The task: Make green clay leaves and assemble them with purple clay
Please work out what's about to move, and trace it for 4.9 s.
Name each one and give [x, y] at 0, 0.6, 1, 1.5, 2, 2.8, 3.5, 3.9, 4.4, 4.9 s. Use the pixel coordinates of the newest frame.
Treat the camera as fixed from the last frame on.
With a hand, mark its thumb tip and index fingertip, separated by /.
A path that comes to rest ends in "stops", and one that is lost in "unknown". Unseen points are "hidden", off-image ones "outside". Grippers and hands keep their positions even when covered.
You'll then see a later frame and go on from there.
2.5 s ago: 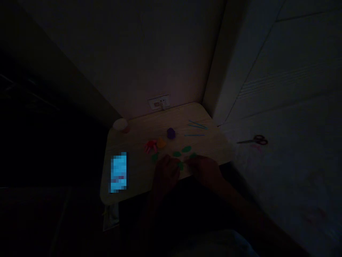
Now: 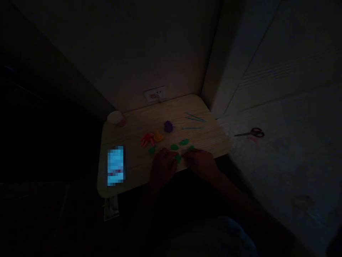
light blue clay sculpting tool: [184, 155] [184, 154] [184, 153] [184, 152] [187, 151] [176, 166] [211, 153] [207, 151] stops
green clay leaf: [178, 158] [178, 158] [178, 157] [178, 157] [180, 150] [178, 164] stops
left hand: [175, 161]/[178, 154] [175, 161]/[178, 155] [175, 161]/[178, 153] [176, 161]/[177, 152] [174, 160]/[178, 154] [166, 157]/[168, 153] [163, 175]/[166, 169] [168, 180]/[173, 182] [165, 177]/[170, 180] [161, 177]/[164, 169]
right hand: [187, 158]/[183, 158] [188, 156]/[184, 157] [187, 155]/[183, 156] [186, 154]/[184, 155] [191, 153]/[186, 151] [177, 169]/[173, 161] [202, 151]/[199, 148] [201, 153]/[198, 151] stops

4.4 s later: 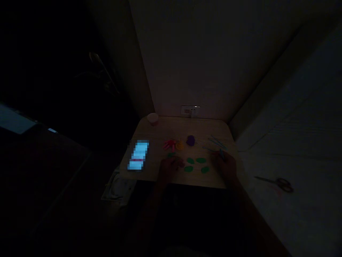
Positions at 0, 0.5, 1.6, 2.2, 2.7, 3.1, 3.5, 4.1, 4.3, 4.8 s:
light blue clay sculpting tool: [221, 153] [222, 154] [223, 153] [223, 155] [222, 155] [222, 155] [222, 155] [220, 157] [220, 155] [207, 169]
left hand: [181, 159]/[184, 165] [179, 158]/[181, 155] [182, 164]/[182, 163] [183, 166]/[182, 164] [185, 167]/[184, 164] [184, 167]/[183, 164] stops
right hand: [215, 154]/[212, 154] [214, 155]/[212, 155] [214, 155]/[213, 156] [215, 156]/[213, 156] [216, 157]/[214, 158] [215, 157]/[213, 158] [215, 158]/[213, 159] [214, 158]/[212, 158] [214, 158]/[212, 158] [197, 166]/[197, 166]

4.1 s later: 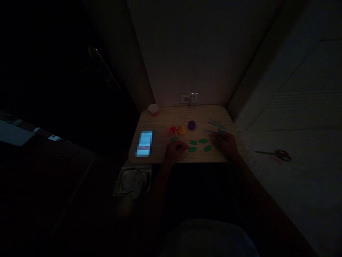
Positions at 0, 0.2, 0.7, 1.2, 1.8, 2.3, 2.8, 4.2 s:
light blue clay sculpting tool: [221, 133] [220, 133] [209, 144] [221, 141] [232, 138] [231, 137] [231, 138] [226, 143]
left hand: [188, 147]/[187, 147] [188, 145]/[186, 146] [189, 145]/[187, 146] [187, 145]/[185, 146] [191, 149]/[189, 150] [193, 152]/[193, 153] [194, 153]/[194, 154] [191, 150]/[192, 150]
right hand: [215, 135]/[213, 137] [215, 135]/[213, 137] [200, 143]/[200, 144] [228, 138]/[227, 140] [227, 138]/[231, 134] [229, 138]/[230, 135] [230, 138]/[230, 136] [222, 140]/[219, 137]

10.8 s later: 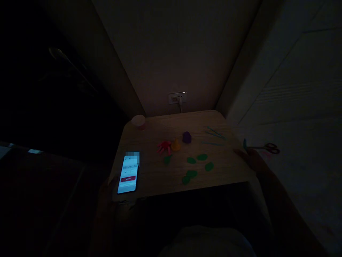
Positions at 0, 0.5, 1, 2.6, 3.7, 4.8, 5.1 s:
light blue clay sculpting tool: [245, 145] [248, 145] [248, 144] hidden [228, 149] [223, 153] [222, 152]
right hand: [234, 151]/[235, 155] [236, 151]/[235, 153] [235, 150]/[236, 153] [247, 145]/[251, 143] [223, 153]/[223, 157] [217, 156]/[218, 161] [217, 156]/[218, 161]

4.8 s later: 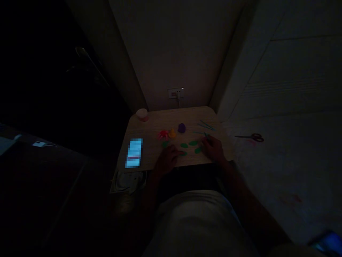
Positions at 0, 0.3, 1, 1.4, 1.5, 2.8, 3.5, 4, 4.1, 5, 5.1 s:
light blue clay sculpting tool: [207, 137] [206, 136] [207, 137] [193, 154] [193, 155] [193, 158] [193, 158] [195, 154] [195, 154] [193, 159] [193, 159]
left hand: [177, 157]/[185, 153] [177, 155]/[183, 148] [183, 157]/[184, 152] stops
right hand: [202, 139]/[203, 144] [203, 139]/[203, 144] [207, 139]/[207, 143] [197, 156]/[195, 154] [196, 158]/[194, 155] [196, 162]/[196, 163] [198, 161]/[198, 160] [198, 155]/[197, 154] [196, 155]/[195, 154] [190, 160]/[186, 157] [190, 160]/[186, 157]

